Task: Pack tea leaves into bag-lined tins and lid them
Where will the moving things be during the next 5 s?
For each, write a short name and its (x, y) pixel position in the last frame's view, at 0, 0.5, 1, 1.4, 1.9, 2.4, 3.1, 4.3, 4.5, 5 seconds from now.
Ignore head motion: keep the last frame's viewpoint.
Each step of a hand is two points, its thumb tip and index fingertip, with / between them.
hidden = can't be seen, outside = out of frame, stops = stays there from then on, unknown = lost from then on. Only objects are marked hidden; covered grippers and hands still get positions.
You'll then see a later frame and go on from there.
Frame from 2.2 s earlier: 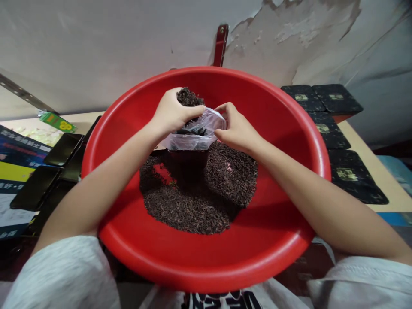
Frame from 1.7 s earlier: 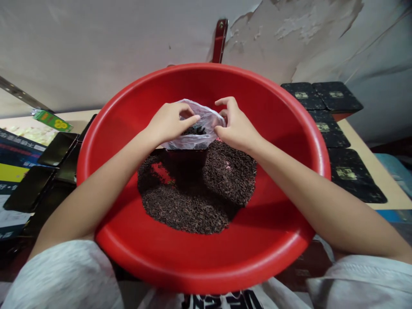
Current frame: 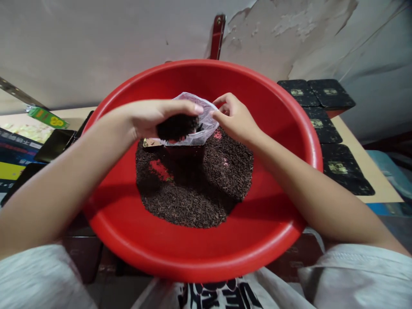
clear plastic liner bag: (198, 125) (194, 121) (187, 117) (189, 123) (188, 118) (185, 118) (185, 114) (185, 118) (186, 116) (189, 118)
right hand: (207, 112)/(212, 108) (207, 119)/(206, 109) (212, 113)/(207, 110) (215, 109)/(211, 108) (216, 97)/(216, 99) (204, 115)/(211, 108) (217, 97)/(217, 98) (227, 98)/(226, 98) stops

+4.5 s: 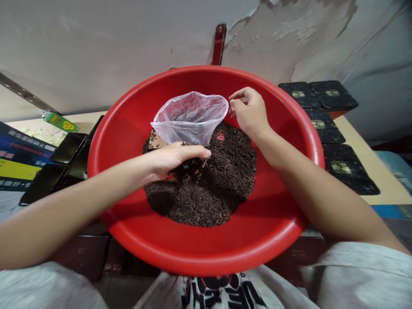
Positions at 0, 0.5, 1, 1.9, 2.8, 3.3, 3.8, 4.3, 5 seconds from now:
clear plastic liner bag: (190, 118) (193, 121) (195, 122) (215, 109) (190, 119) (190, 111) (191, 120) (192, 122) (167, 115)
left hand: (211, 153)/(205, 161) (204, 81)/(198, 89) (200, 96)/(196, 98) (216, 124)/(212, 125) (219, 200)/(211, 197) (215, 135)/(215, 146) (192, 73)/(187, 79) (195, 83)/(198, 95) (221, 123)/(218, 121)
right hand: (232, 102)/(230, 100) (232, 101)/(230, 100) (232, 101)/(228, 102) (227, 100)/(226, 105) (224, 103)/(223, 109) (226, 109)/(225, 110) (224, 103)/(225, 109) (225, 103)/(224, 109) (226, 106)/(224, 111)

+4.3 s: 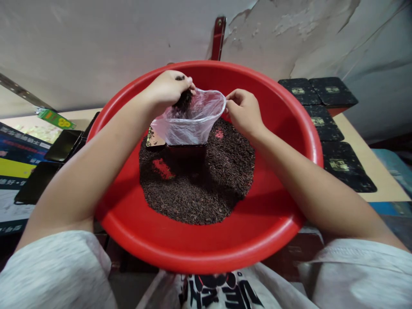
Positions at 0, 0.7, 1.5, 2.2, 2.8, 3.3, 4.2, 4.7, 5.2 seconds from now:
clear plastic liner bag: (190, 118) (164, 112) (189, 111) (186, 107) (190, 104) (190, 112) (201, 110) (189, 117) (189, 118)
left hand: (192, 78)/(195, 90) (220, 119)/(216, 117) (180, 131)/(183, 119) (151, 94)/(150, 107) (181, 114)/(177, 119) (193, 140)/(192, 138) (192, 132)/(200, 136) (230, 197)/(211, 174) (223, 200)/(214, 191)
right hand: (223, 100)/(223, 106) (225, 102)/(222, 107) (198, 142)/(201, 148) (215, 86)/(215, 90) (193, 126)/(194, 118) (196, 144)/(199, 146) (225, 98)/(225, 96) (223, 102)/(225, 107) (222, 109)/(223, 113)

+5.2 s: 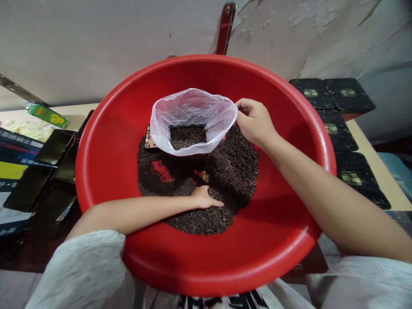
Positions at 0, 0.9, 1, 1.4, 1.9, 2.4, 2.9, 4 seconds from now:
clear plastic liner bag: (192, 121) (217, 120) (203, 126) (198, 118) (196, 120) (193, 123) (192, 126) (192, 121)
right hand: (228, 112)/(229, 117) (231, 114)/(230, 117) (231, 115)/(231, 118) (231, 115)/(229, 117) (228, 116)/(228, 118) (227, 119)/(225, 121) (224, 120)/(224, 124) (198, 154)/(195, 119)

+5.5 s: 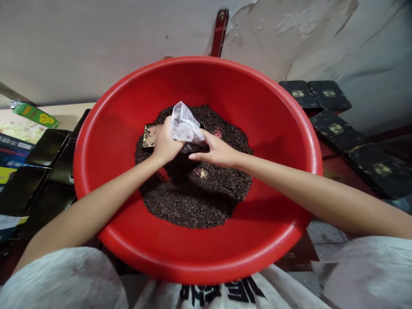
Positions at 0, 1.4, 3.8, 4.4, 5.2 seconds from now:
clear plastic liner bag: (185, 126) (185, 140) (177, 142) (185, 139) (197, 139)
black tin lid with gold emblem: (152, 136) (152, 136) (154, 132) (126, 82) (220, 100)
left hand: (188, 136)/(182, 122) (181, 132)/(181, 142) (161, 139)/(163, 136) (85, 81)/(94, 71) (192, 140)/(195, 131)
right hand: (186, 155)/(184, 137) (188, 132)/(186, 133) (179, 157)/(179, 134) (201, 121)/(201, 115) (242, 85)/(233, 96)

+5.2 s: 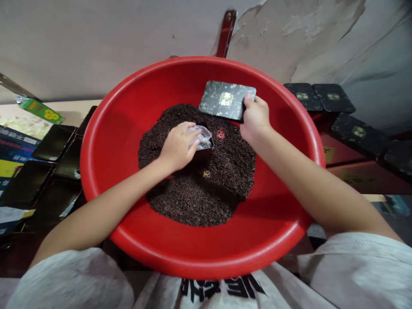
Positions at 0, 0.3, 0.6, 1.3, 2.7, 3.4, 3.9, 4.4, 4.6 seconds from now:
black tin lid with gold emblem: (226, 100) (226, 105) (229, 104) (227, 104) (192, 133) (190, 138) (192, 139) (196, 139) (199, 139)
left hand: (197, 138)/(200, 130) (198, 140)/(197, 138) (195, 128)/(197, 130) (197, 130)/(192, 126) (175, 133)/(171, 131) (175, 129)/(174, 128) (174, 122)/(178, 135) (194, 126)/(191, 123) (203, 162)/(199, 123)
right hand: (248, 85)/(239, 95) (245, 90)/(236, 99) (240, 92)/(245, 86) (231, 99)/(234, 92) (207, 120)/(204, 117) (202, 126)/(200, 121) (193, 124)/(197, 127) (199, 121)/(200, 126) (199, 123)/(196, 122)

